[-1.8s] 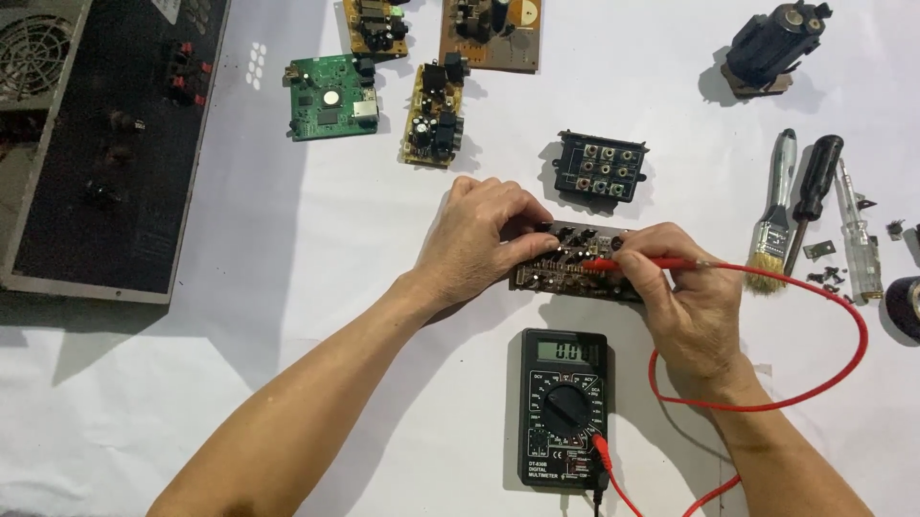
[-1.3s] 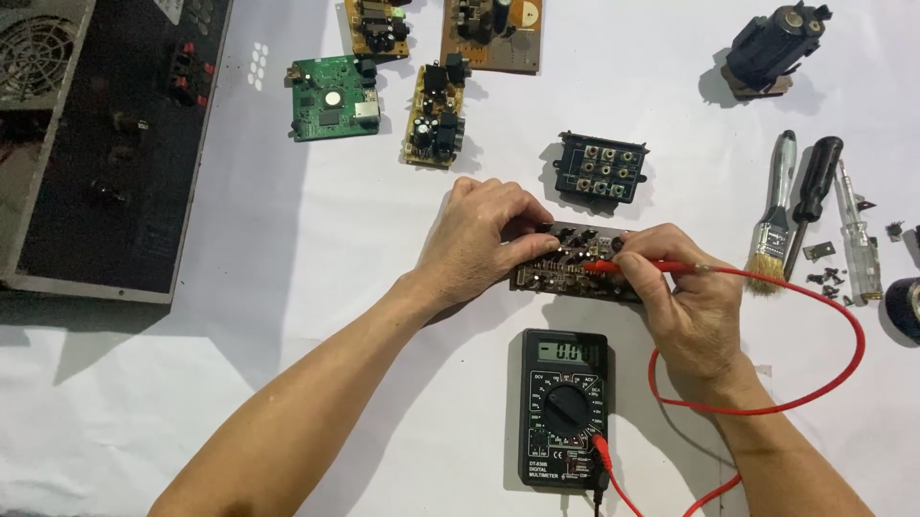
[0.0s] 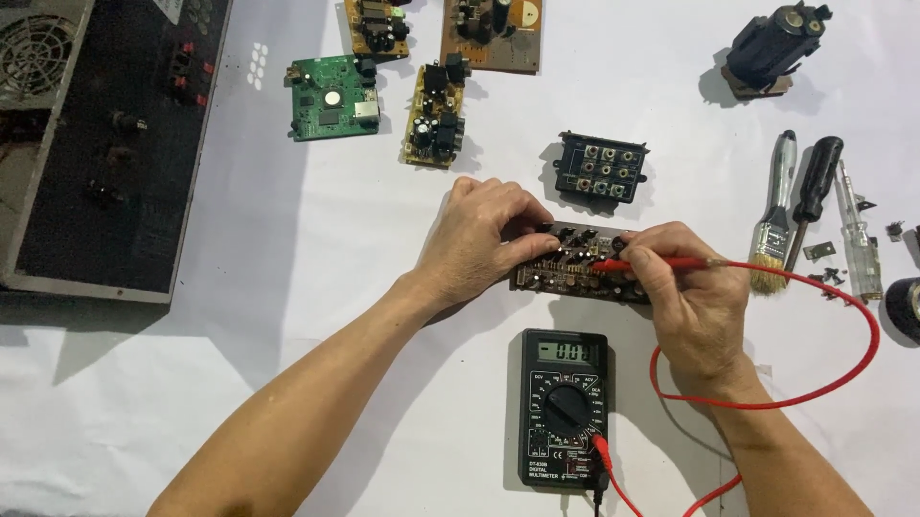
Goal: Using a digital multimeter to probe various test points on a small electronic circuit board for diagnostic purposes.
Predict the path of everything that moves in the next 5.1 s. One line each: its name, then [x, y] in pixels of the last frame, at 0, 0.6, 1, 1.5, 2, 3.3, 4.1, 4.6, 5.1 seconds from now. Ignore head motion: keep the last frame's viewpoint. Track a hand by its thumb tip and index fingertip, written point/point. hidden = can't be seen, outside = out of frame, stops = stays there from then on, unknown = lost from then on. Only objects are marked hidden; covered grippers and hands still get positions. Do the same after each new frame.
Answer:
red multimeter test probe: [655, 264] [656, 264] [655, 267] [661, 266] [664, 265] [680, 263] [679, 262] stops
right hand: [640, 247]/[626, 262] [639, 250]/[627, 266] [637, 251]/[628, 269] [644, 248]/[631, 265] [648, 248]/[632, 263] [667, 243]/[648, 267] stops

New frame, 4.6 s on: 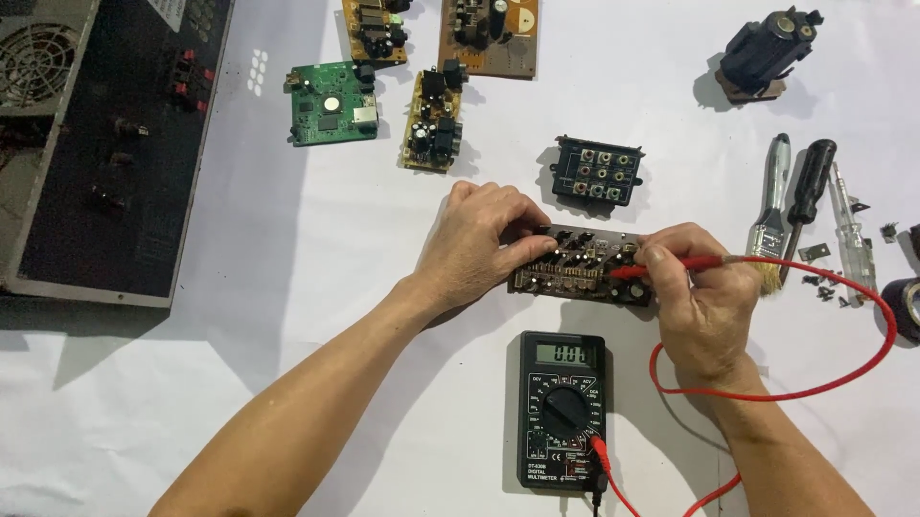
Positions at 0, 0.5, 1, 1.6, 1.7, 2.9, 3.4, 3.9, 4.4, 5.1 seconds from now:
red multimeter test probe: [671, 266] [669, 266] [672, 266] [670, 266] [669, 266] [662, 265] [653, 268] [652, 267] stops
right hand: [661, 248]/[646, 271] [658, 248]/[642, 266] [660, 247]/[645, 270] [658, 247]/[645, 267] [657, 246]/[643, 268] [652, 247]/[642, 265] [639, 254]/[628, 267] [638, 252]/[632, 266] [633, 255]/[626, 267] [631, 256]/[624, 265]

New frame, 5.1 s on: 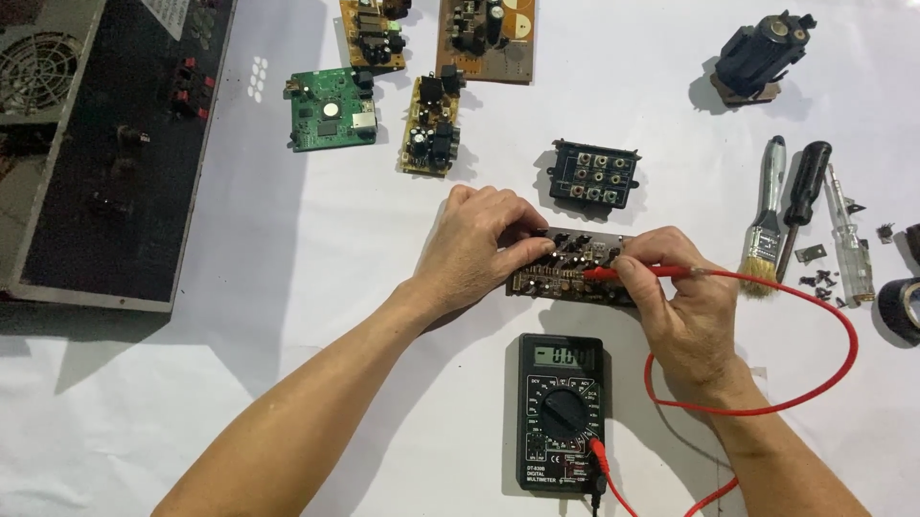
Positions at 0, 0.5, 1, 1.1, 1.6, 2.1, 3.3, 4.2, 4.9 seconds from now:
right hand: [627, 259]/[620, 268] [615, 264]/[616, 272] [612, 265]/[610, 277] [612, 263]/[610, 275] [630, 258]/[629, 272] [646, 252]/[637, 272] stops

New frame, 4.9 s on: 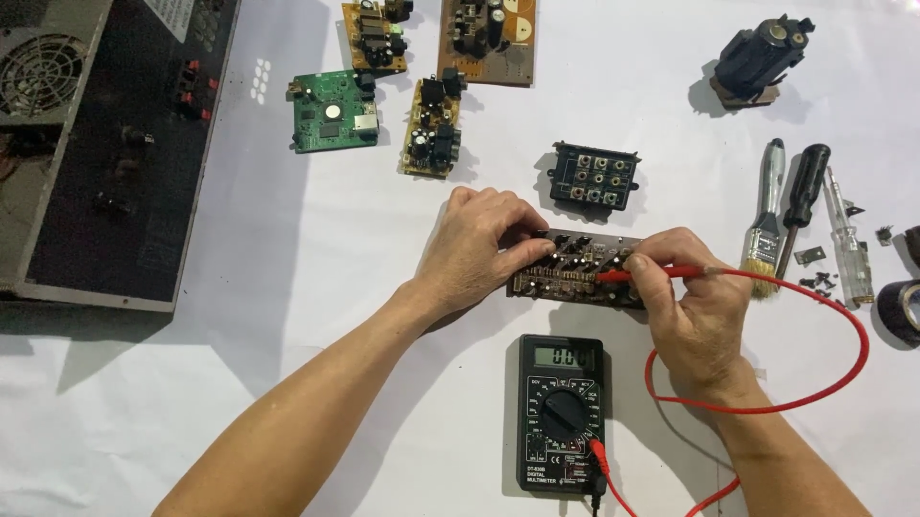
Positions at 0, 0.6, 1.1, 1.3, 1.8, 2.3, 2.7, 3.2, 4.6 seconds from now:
red multimeter test probe: [654, 273] [653, 272] [643, 275] [642, 275] [637, 277] [637, 277] [635, 278] [643, 274] hidden
right hand: [641, 255]/[634, 272] [639, 257]/[627, 274] [631, 261]/[622, 273] [626, 262]/[620, 275] [623, 261]/[621, 276] [622, 262]/[620, 277] [620, 264]/[618, 276] [630, 259]/[619, 270] [731, 378]/[784, 365]

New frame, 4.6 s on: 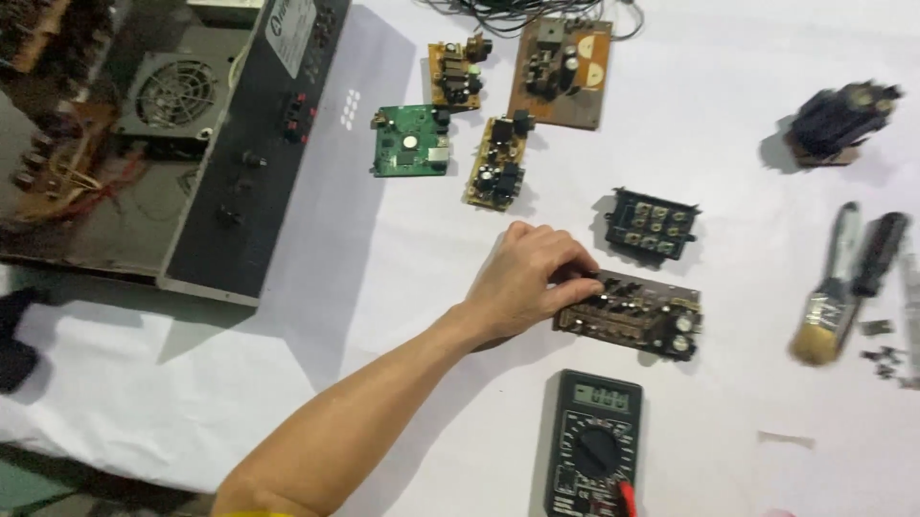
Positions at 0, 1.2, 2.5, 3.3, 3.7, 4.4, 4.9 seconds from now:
right hand: [777, 444]/[839, 438] [686, 293]/[675, 301] [681, 294]/[673, 307] [685, 293]/[679, 307] [684, 292]/[675, 305] [669, 296]/[664, 306] [664, 299]/[661, 308]

